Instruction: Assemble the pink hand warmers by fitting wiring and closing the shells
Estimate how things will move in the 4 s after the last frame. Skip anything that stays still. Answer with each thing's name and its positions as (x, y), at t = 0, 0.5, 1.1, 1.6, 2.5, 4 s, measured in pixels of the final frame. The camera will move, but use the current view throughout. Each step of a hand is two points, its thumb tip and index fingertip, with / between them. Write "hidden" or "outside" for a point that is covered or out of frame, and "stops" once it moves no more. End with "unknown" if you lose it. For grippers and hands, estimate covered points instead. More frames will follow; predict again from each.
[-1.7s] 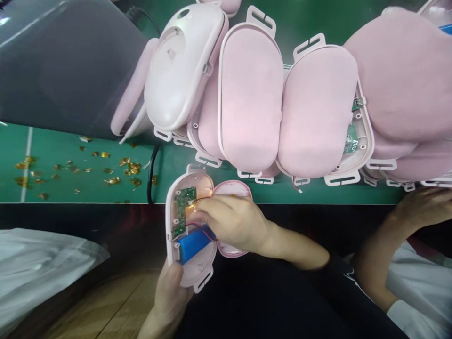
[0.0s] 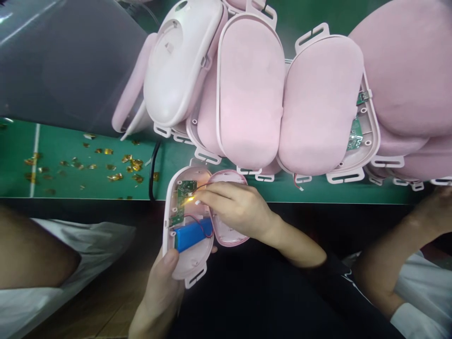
pale pink shell with circuit board and blue battery: (189, 224) (191, 224) (192, 225) (192, 227) (185, 231) (153, 226)
pink padded hand warmer cover: (229, 209) (229, 209) (229, 209) (229, 209) (229, 209) (120, 243)
left hand: (173, 242)/(195, 232) (171, 246)/(195, 230) (178, 246)/(196, 219) (186, 246)/(197, 213) (190, 254)/(197, 221) (166, 286)/(177, 196)
right hand: (207, 195)/(194, 195) (208, 197)/(198, 198) (201, 195)/(203, 202) (198, 195)/(204, 204) unknown

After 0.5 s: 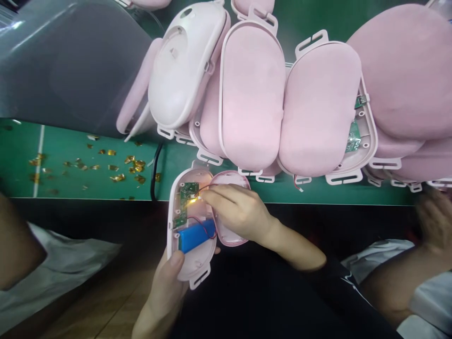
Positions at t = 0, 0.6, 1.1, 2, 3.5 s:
pale pink shell with circuit board and blue battery: (192, 224) (193, 226) (194, 228) (186, 232) (156, 226)
pink padded hand warmer cover: (230, 210) (230, 210) (230, 210) (230, 210) (124, 242)
left hand: (173, 246)/(196, 230) (180, 246)/(196, 220) (188, 246)/(198, 214) (192, 254)/(198, 222) (168, 286)/(178, 196)
right hand: (210, 198)/(199, 199) (202, 196)/(204, 203) (200, 196)/(206, 204) unknown

